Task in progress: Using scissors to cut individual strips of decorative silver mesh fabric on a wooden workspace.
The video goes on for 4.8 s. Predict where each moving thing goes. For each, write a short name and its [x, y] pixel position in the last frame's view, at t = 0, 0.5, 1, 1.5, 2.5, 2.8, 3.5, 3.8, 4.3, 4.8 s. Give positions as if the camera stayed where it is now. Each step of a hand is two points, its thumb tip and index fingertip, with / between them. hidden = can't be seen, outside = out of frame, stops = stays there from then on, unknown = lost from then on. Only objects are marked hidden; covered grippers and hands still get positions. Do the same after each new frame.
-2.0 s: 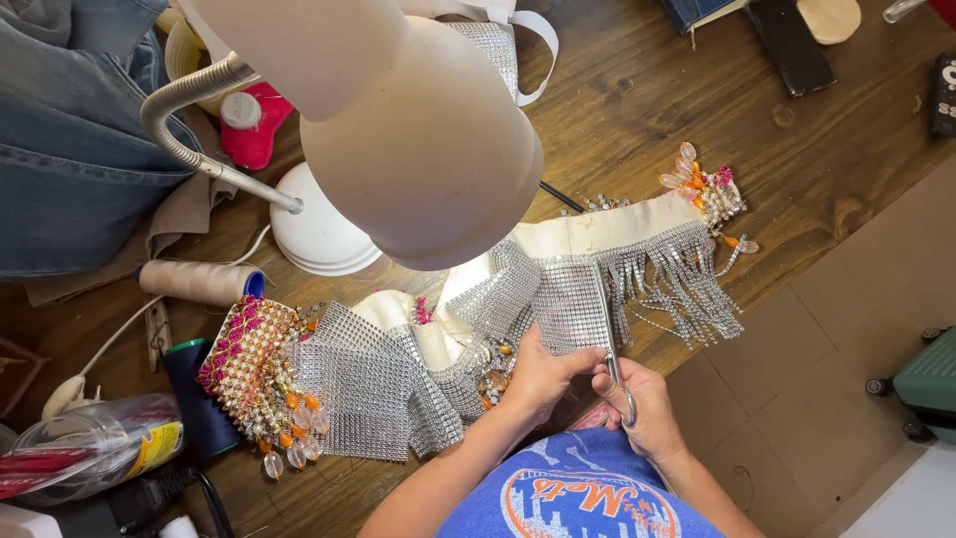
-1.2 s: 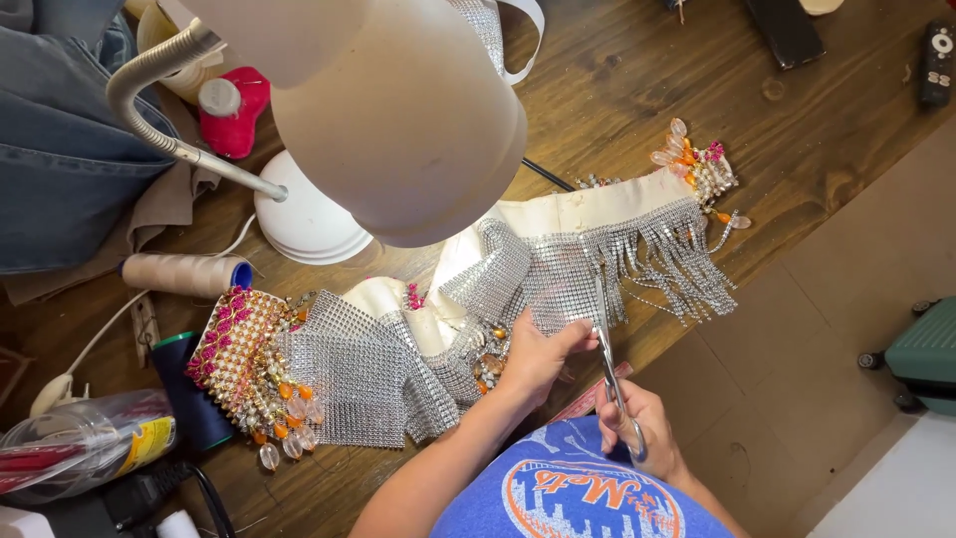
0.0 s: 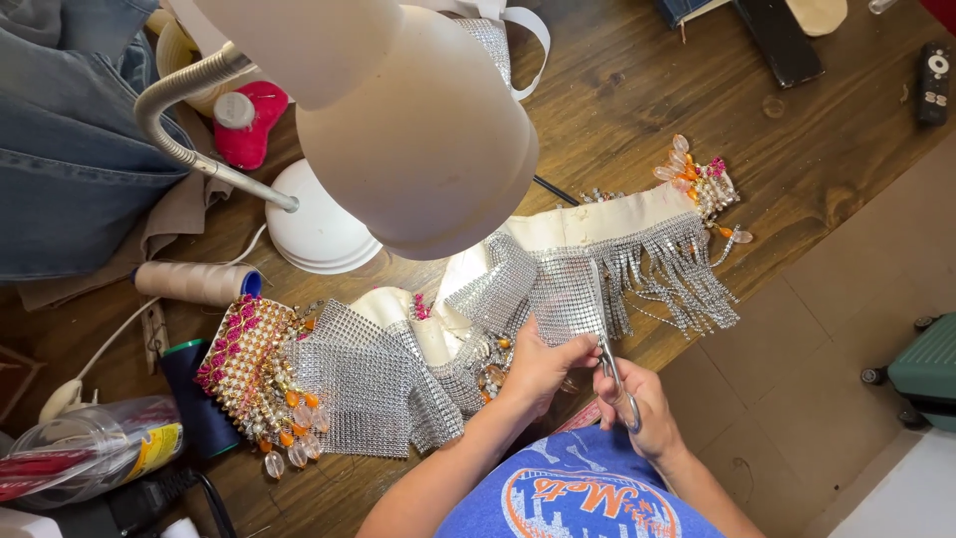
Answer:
metal scissors: [609, 359] [607, 356] [609, 329] [606, 326] [615, 388] [614, 387] [614, 382] [610, 356] [607, 359] [607, 340]
right hand: [605, 383]/[595, 393] [590, 381]/[585, 383] [602, 347]/[583, 355] [594, 340]/[587, 358] [617, 422]/[602, 429] [613, 418]/[606, 432] [604, 414]/[608, 429] [603, 379]/[592, 388] [592, 381]/[587, 386] [604, 362]/[583, 367]

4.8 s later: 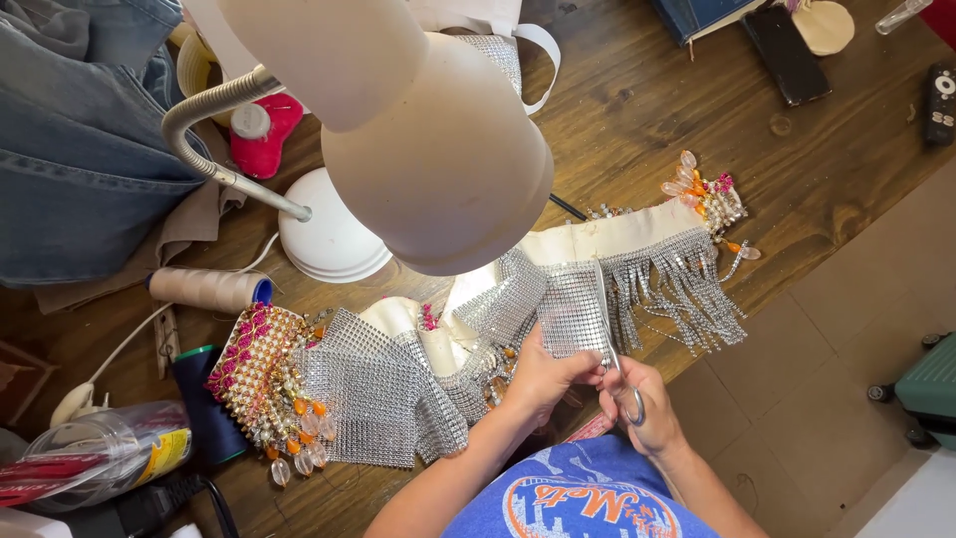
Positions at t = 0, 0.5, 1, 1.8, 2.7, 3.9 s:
metal scissors: [614, 353] [612, 343] [611, 345] [620, 405] [621, 401] [614, 367]
left hand: [601, 354]/[580, 334] [607, 360]/[588, 351] [602, 359]/[583, 341] [597, 356]/[542, 326] [600, 356]/[554, 325] [603, 360]/[588, 345]
right hand: [610, 375]/[589, 379] [602, 360]/[591, 372] [597, 361]/[594, 377] [622, 443]/[609, 446] [610, 439]/[611, 450] [606, 392]/[591, 392]

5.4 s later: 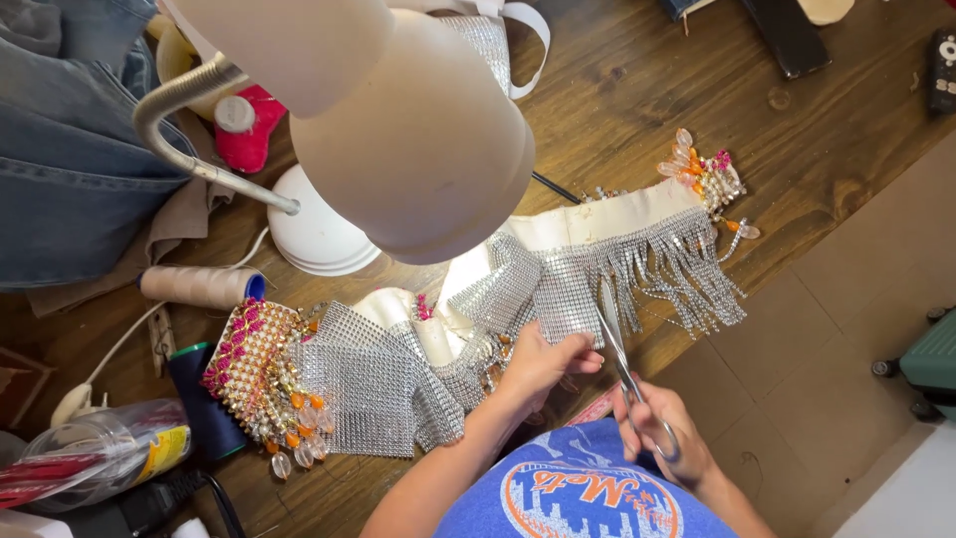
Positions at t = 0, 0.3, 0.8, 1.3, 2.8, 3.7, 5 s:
metal scissors: [624, 374] [621, 391] [613, 387] [613, 384] [609, 358] [607, 338] [623, 388]
left hand: [593, 336]/[569, 331] [593, 334]/[597, 345] [592, 334]/[596, 345] [594, 333]/[596, 348] [597, 338]/[592, 352] [597, 341]/[591, 361] [591, 341]/[588, 352]
right hand: [640, 414]/[616, 417] [637, 443]/[613, 441] [611, 429]/[606, 434] [603, 422]/[606, 435] [602, 385]/[587, 392] [597, 358]/[588, 370] [637, 426]/[610, 426]

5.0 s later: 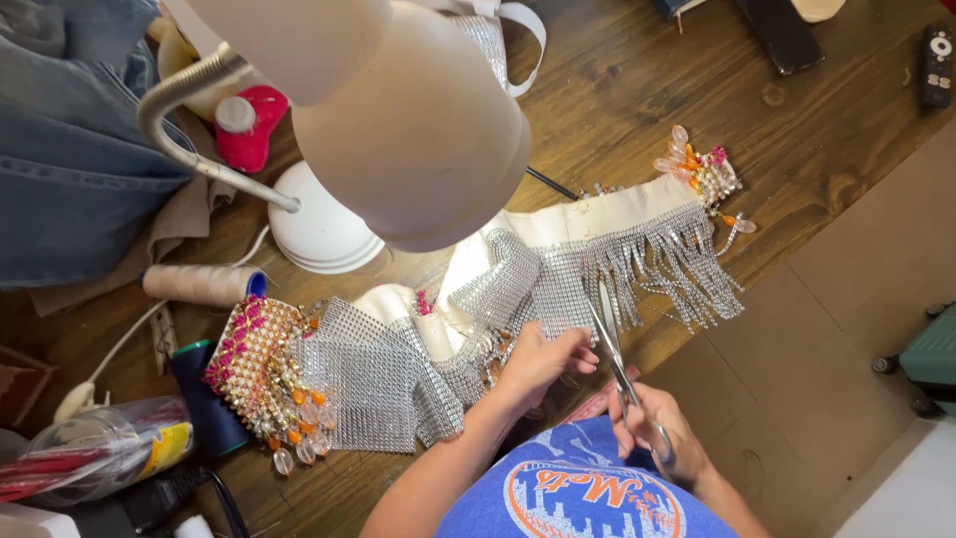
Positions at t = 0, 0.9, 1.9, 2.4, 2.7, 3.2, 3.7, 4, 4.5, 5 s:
metal scissors: [621, 381] [609, 382] [607, 378] [605, 357] [599, 345] [596, 347] [613, 385] [605, 387] [604, 387] [602, 370]
left hand: [589, 335]/[587, 347] [587, 336]/[592, 349] [591, 336]/[593, 353] [588, 342]/[590, 365] [586, 339]/[583, 359] [584, 334]/[588, 350] [573, 328]/[569, 336] [574, 327]/[563, 336] [574, 327]/[570, 332] [574, 329]/[562, 339]
right hand: [636, 418]/[609, 420] [617, 417]/[595, 422] [594, 409]/[601, 423] [605, 385]/[593, 393] [593, 369]/[577, 374] [582, 370]/[574, 374] [623, 423]/[601, 428] [607, 424]/[595, 427] [587, 420]/[600, 436] [596, 398]/[593, 408]

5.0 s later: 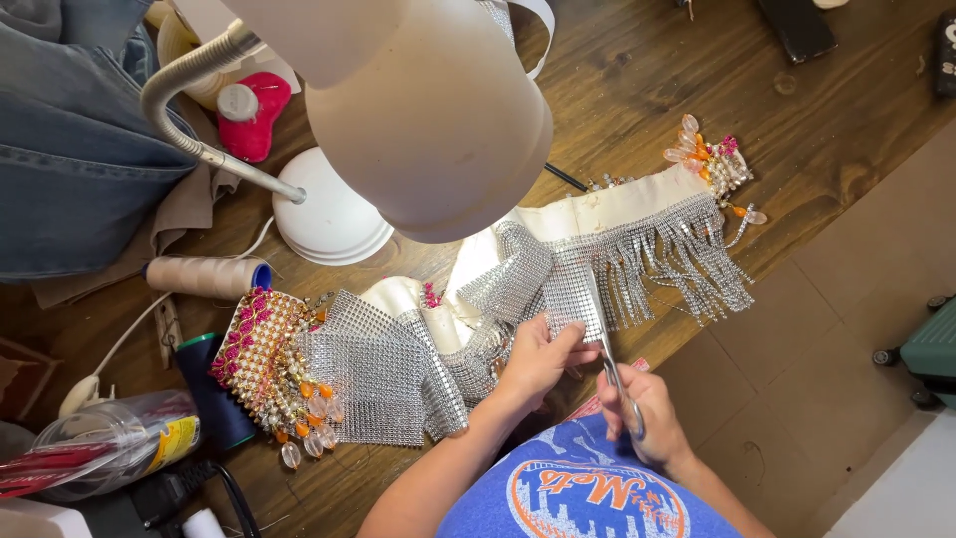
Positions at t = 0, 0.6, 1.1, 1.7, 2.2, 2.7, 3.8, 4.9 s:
metal scissors: [611, 363] [604, 345] [605, 347] [609, 378] [610, 380] [610, 378] [609, 375] [606, 351]
left hand: [583, 321]/[569, 332] [580, 322]/[571, 334] [582, 322]/[569, 334] [584, 321]/[576, 332] [589, 324]/[590, 333] [592, 327]/[592, 338] [590, 326]/[588, 339] [589, 326]/[557, 340]
right hand: [605, 391]/[601, 401] [590, 368]/[582, 371] [588, 373]/[591, 384] [611, 419]/[603, 428] [606, 421]/[608, 432] [616, 419]/[596, 420] [596, 414]/[605, 426] [597, 374]/[598, 393]

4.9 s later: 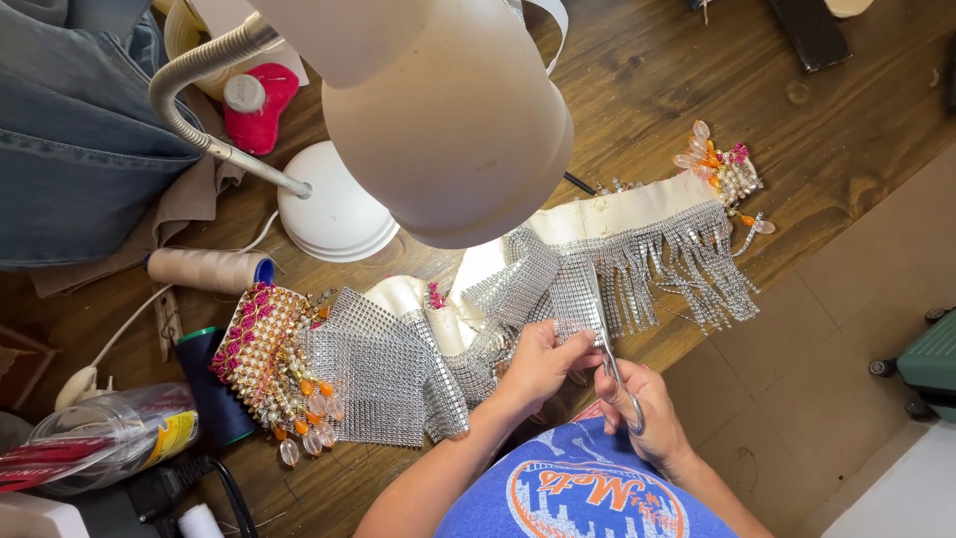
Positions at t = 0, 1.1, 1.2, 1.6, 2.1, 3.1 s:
metal scissors: [611, 357] [609, 354] [618, 376] [616, 387] [615, 385] [607, 365]
left hand: [593, 331]/[561, 345] [588, 330]/[569, 344] [590, 330]/[579, 345] [587, 328]/[586, 339] [589, 325]/[588, 338] [576, 316]/[554, 330]
right hand: [601, 381]/[600, 399] [598, 382]/[599, 394] [627, 409]/[608, 413] [610, 434]/[610, 437] [591, 423]/[618, 433] [605, 397]/[596, 404]

